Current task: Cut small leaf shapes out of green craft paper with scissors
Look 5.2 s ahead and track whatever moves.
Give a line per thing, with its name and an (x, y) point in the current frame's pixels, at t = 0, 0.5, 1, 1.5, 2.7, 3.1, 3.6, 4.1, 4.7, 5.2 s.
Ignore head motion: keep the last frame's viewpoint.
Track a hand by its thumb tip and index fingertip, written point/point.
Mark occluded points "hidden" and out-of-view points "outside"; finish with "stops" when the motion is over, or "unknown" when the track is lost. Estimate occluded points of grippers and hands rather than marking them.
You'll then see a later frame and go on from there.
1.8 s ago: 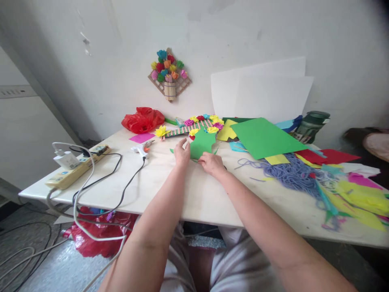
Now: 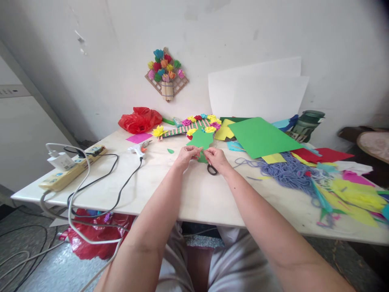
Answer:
irregular piece of green craft paper: (202, 141) (202, 141) (202, 141) (202, 141) (202, 141) (202, 141) (202, 141) (198, 148) (195, 141) (190, 138)
small green paper leaf: (202, 151) (201, 151) (201, 150) (201, 150) (185, 143) (167, 147) (165, 150) (164, 153) stops
left hand: (201, 149)/(199, 154) (202, 149)/(197, 154) (201, 147)/(196, 152) (201, 148)/(198, 152) (186, 143)/(185, 145) (167, 149)/(166, 150) (186, 150)/(180, 150) (194, 156)/(187, 158) (191, 143)/(184, 147) (189, 142)/(184, 145)
right hand: (201, 151)/(206, 157) (201, 154)/(205, 156) (200, 152)/(205, 156) (201, 151)/(205, 154) (202, 151)/(202, 152) (208, 150)/(207, 151) (213, 155)/(211, 156) (216, 157)/(213, 156) (217, 151)/(216, 152) (212, 165)/(213, 164)

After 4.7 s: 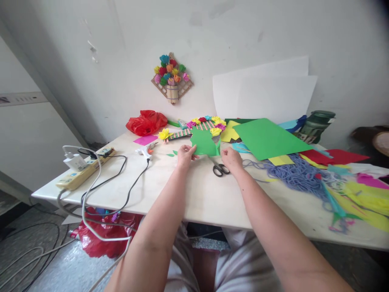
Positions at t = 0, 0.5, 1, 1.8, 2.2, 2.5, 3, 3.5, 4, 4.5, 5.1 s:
black-handled scissors: (217, 166) (216, 165) (215, 162) (220, 163) (220, 161) (217, 160) (212, 159) stops
right hand: (223, 152)/(222, 153) (217, 166)/(219, 165) (219, 166)/(217, 163) (216, 169)/(220, 170) (218, 166)/(220, 168) (214, 162)/(219, 166) (207, 161)/(211, 165) (209, 162)/(207, 159) (207, 161)/(208, 165) (210, 158)/(207, 163) (208, 158)/(207, 163)

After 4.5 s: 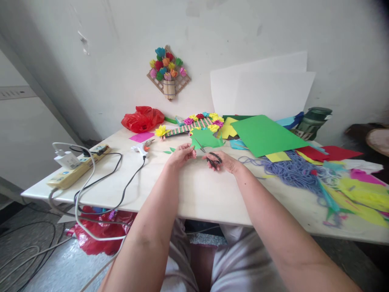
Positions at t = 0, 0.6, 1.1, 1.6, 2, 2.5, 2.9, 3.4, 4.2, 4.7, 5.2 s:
left hand: (195, 147)/(194, 149) (196, 147)/(194, 148) (197, 146)/(194, 148) (197, 146)/(195, 148) (196, 146)/(196, 148) (197, 147)/(196, 149) (197, 147)/(196, 149) (196, 148)/(194, 149) (195, 147)/(193, 149) (194, 144)/(191, 146) (186, 141)/(189, 144)

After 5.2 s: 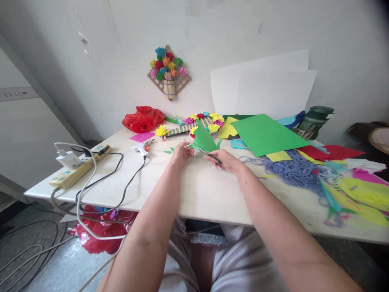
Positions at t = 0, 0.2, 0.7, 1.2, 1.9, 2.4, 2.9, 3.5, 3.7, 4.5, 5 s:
left hand: (186, 140)/(189, 144) (193, 145)/(193, 147) (196, 147)/(195, 147) (196, 146)/(194, 147) (196, 145)/(193, 147) stops

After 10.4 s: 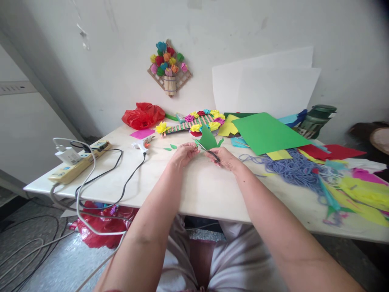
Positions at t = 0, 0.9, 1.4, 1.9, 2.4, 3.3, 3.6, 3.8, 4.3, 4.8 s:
irregular piece of green craft paper: (208, 139) (208, 139) (209, 139) (209, 139) (211, 139) (220, 140) (216, 140) (204, 137) stops
black-handled scissors: (209, 152) (209, 152) (209, 152) (209, 152) (210, 152) (210, 151) (207, 155) (210, 161) stops
right hand: (205, 157)/(206, 158) (205, 157)/(210, 158) (205, 157)/(208, 159) (204, 157)/(208, 158) (205, 155)/(208, 158) (208, 157)/(211, 155) (210, 155)/(210, 154) (207, 150)/(205, 154) (204, 151)/(202, 151) (204, 151)/(202, 152)

